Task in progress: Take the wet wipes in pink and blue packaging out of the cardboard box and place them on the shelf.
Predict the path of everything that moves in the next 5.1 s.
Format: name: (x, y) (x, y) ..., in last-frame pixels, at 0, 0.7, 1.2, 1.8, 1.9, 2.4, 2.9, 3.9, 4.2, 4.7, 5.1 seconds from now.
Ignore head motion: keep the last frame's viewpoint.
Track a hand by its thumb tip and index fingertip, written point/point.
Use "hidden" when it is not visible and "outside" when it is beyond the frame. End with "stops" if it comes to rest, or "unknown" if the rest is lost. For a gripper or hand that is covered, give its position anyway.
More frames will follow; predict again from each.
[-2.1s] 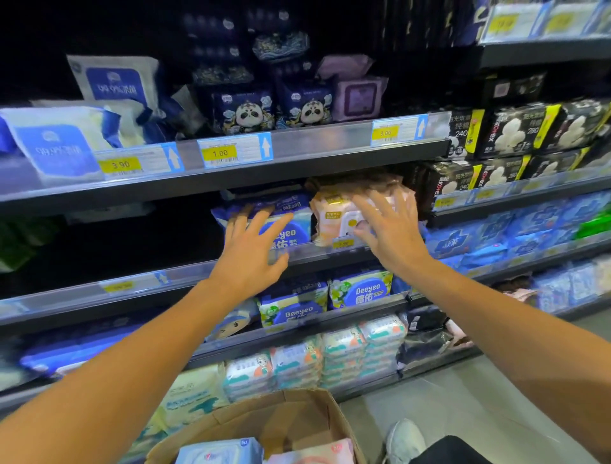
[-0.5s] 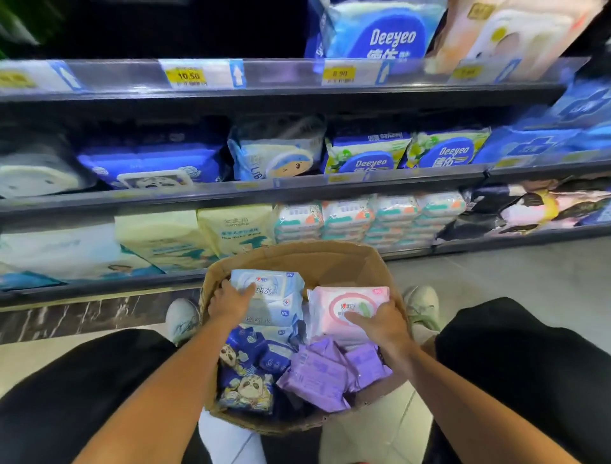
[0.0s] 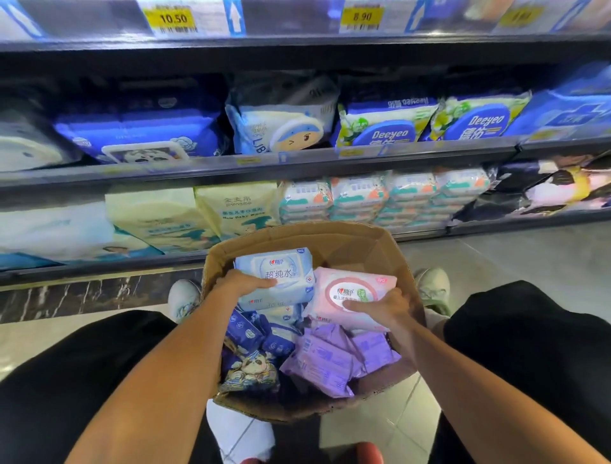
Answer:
light blue wet wipes pack: (275, 277) (273, 280) (262, 286) (156, 248) (120, 230) outside outside outside outside outside outside
pink wet wipes pack: (350, 298) (350, 298) (329, 314) (295, 277) (285, 257) outside outside outside outside outside outside
left hand: (283, 279)/(242, 278) (273, 275)/(242, 280) (277, 287)/(251, 286) (175, 279)/(124, 245) (147, 266)/(85, 226) outside outside outside outside outside outside
right hand: (341, 303)/(392, 294) (349, 307)/(388, 301) (324, 320)/(341, 306) (316, 276)/(331, 240) (312, 256)/(331, 211) outside outside outside outside outside outside

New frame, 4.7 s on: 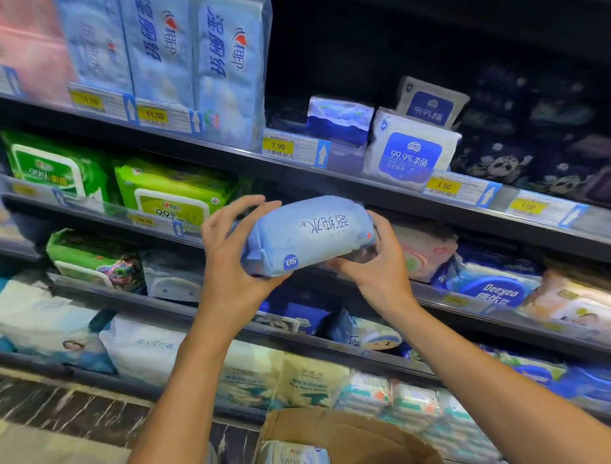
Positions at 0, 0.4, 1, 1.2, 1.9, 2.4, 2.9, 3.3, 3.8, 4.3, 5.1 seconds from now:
light blue wet wipes pack: (307, 233) (302, 221) (293, 220) (294, 219) (299, 213) stops
pink wet wipes pack: (415, 249) (415, 249) (400, 243) (403, 245) (391, 237) stops
light blue wet wipes pack: (294, 454) (294, 454) (294, 454) (294, 454) (294, 454) (294, 454) (294, 454) (294, 454) outside outside outside
left hand: (296, 265)/(277, 208) (275, 244)/(254, 195) (317, 248)/(314, 217) (327, 240)/(319, 223) (329, 239)/(329, 205) (338, 244)/(321, 224) (344, 365)/(335, 322) outside outside (296, 450)/(271, 460) outside
right hand: (325, 264)/(355, 218) (324, 249)/(340, 225) (379, 263)/(394, 252) (381, 262)/(391, 252) (386, 255)/(392, 225) (388, 253)/(399, 240) (410, 388)/(406, 341) outside outside outside outside

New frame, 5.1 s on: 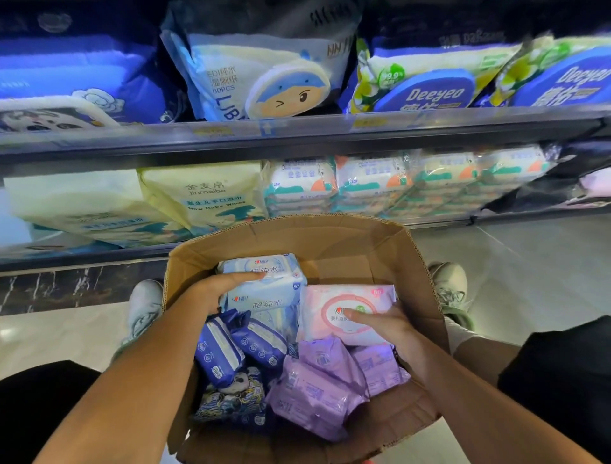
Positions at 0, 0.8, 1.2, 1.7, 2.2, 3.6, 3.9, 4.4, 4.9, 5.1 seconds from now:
light blue wet wipes pack: (263, 281) (254, 265) (189, 238) outside outside hidden hidden hidden hidden hidden
pink wet wipes pack: (347, 313) (339, 328) (353, 388) hidden hidden hidden hidden hidden hidden hidden
left hand: (267, 277)/(256, 285) (273, 291)/(224, 267) (169, 317)/(94, 274) unknown
right hand: (343, 319)/(359, 310) (324, 328)/(358, 305) (342, 346)/(390, 280) unknown

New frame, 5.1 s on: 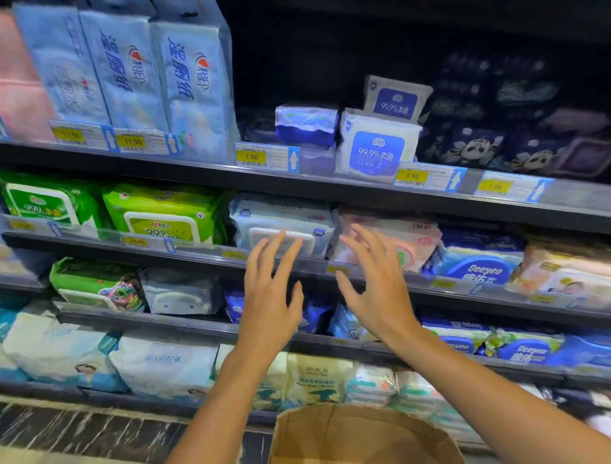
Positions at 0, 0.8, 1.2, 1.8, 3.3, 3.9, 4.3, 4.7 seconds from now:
light blue wet wipes pack: (282, 227) (288, 221) (289, 222) (287, 211) stops
pink wet wipes pack: (387, 240) (388, 234) (384, 234) (377, 229) stops
left hand: (297, 281)/(297, 239) (327, 262)/(309, 228) (317, 267)/(306, 236) (332, 277)/(320, 250) outside outside outside/(322, 438) outside/(321, 442)
right hand: (337, 271)/(343, 236) (358, 277)/(364, 250) (363, 274)/(368, 249) (386, 300)/(386, 264) outside outside outside outside

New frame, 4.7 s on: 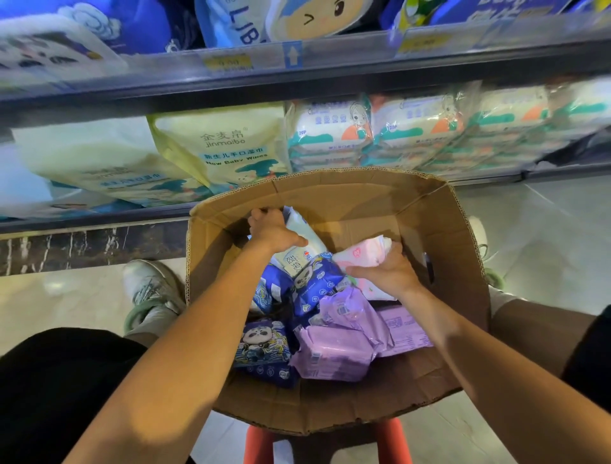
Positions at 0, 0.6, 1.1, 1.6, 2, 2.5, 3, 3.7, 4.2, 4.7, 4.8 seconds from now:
light blue wet wipes pack: (297, 243) (288, 247) (87, 287) hidden hidden hidden hidden hidden hidden hidden hidden
pink wet wipes pack: (365, 267) (362, 258) (384, 244) hidden hidden hidden hidden hidden hidden hidden hidden
left hand: (307, 242)/(278, 215) (296, 265)/(260, 230) (176, 257)/(109, 188) unknown
right hand: (342, 269)/(384, 249) (349, 268)/(382, 243) (371, 241)/(406, 188) unknown

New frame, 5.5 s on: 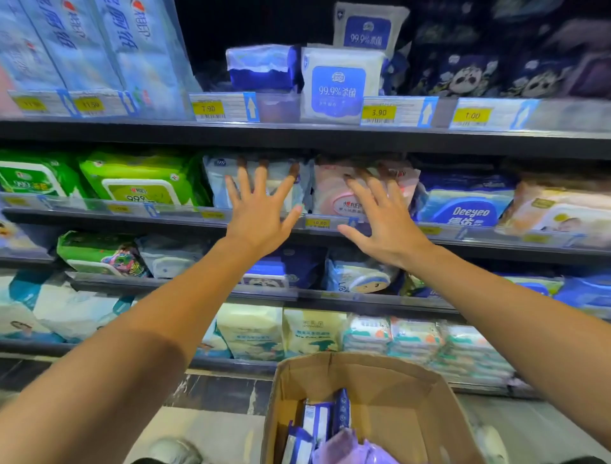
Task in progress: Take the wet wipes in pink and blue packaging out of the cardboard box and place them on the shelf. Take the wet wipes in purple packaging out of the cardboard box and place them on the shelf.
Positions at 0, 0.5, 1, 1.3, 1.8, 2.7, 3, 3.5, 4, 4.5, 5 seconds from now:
small purple wet wipes pack: (335, 449) (335, 449) (335, 449) (335, 449) (335, 449) (347, 448) (344, 431) (354, 407) (395, 316) (535, 154) (559, 30)
small purple wet wipes pack: (372, 455) (372, 455) (372, 455) (372, 455) (372, 455) (383, 459) (385, 451) (407, 435) (505, 326) outside outside
left hand: (298, 204)/(290, 174) (289, 215)/(278, 207) (290, 208)/(279, 206) (304, 255)/(301, 222) (341, 410)/(343, 375) outside outside/(353, 441) (354, 431)/(334, 382) (392, 328)/(388, 304) (560, 133)/(553, 93) outside
right hand: (341, 225)/(351, 184) (353, 223)/(359, 212) (354, 222)/(361, 201) (379, 281)/(378, 243) (402, 428)/(397, 389) outside/(395, 459) outside/(399, 447) (415, 440)/(411, 424) (541, 330)/(535, 319) outside outside

